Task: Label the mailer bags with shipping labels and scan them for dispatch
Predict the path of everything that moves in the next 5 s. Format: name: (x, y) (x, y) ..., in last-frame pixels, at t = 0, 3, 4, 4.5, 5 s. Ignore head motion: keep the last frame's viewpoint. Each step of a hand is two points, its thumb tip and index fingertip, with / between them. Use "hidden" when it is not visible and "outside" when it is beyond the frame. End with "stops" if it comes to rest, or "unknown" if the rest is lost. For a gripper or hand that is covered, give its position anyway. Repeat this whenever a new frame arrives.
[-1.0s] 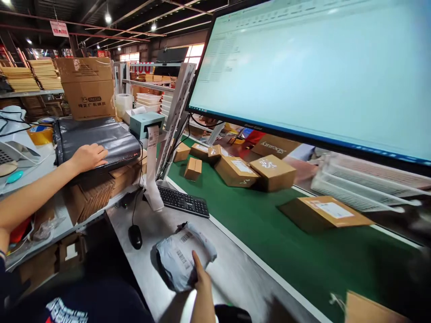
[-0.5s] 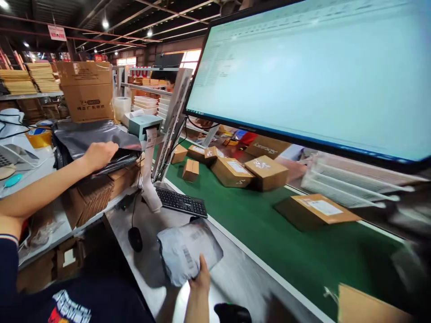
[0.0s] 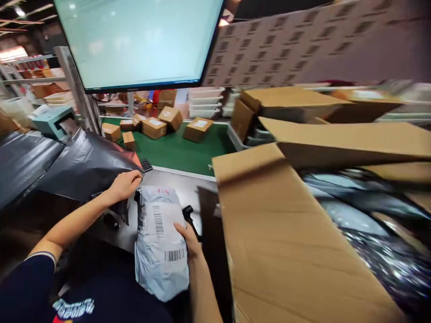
black mailer bag: (88, 170) (152, 213) (152, 210) (153, 214) (154, 216)
left hand: (140, 179)/(142, 182) (129, 229)/(130, 220) (129, 242)/(124, 242) (118, 248)/(113, 245) (118, 229)/(127, 228)

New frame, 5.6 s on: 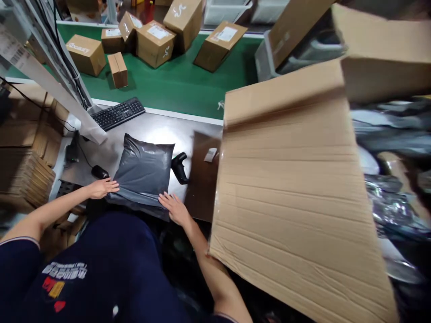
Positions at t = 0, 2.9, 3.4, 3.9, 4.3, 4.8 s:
black mailer bag: (143, 172) (159, 153) (159, 153) (147, 168) (144, 160) (144, 160)
white shipping label: hidden hidden hidden hidden (147, 168) (150, 160)

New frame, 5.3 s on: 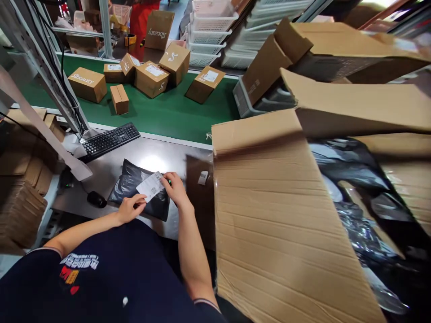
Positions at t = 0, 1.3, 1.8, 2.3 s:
black mailer bag: (140, 190) (141, 187) (174, 258) hidden
white shipping label: (150, 187) (148, 185) (175, 256) hidden
left hand: (143, 204)/(146, 198) (131, 175)/(125, 176) (161, 204)/(164, 198) (192, 233)/(194, 234)

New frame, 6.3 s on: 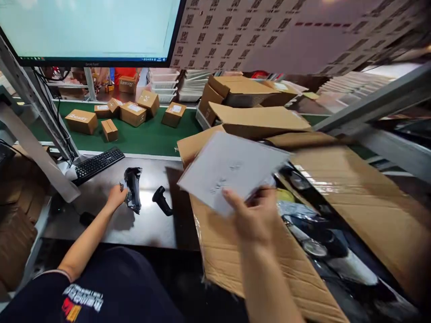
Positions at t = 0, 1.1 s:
left hand: (125, 189)/(125, 194) (149, 218)/(153, 212)

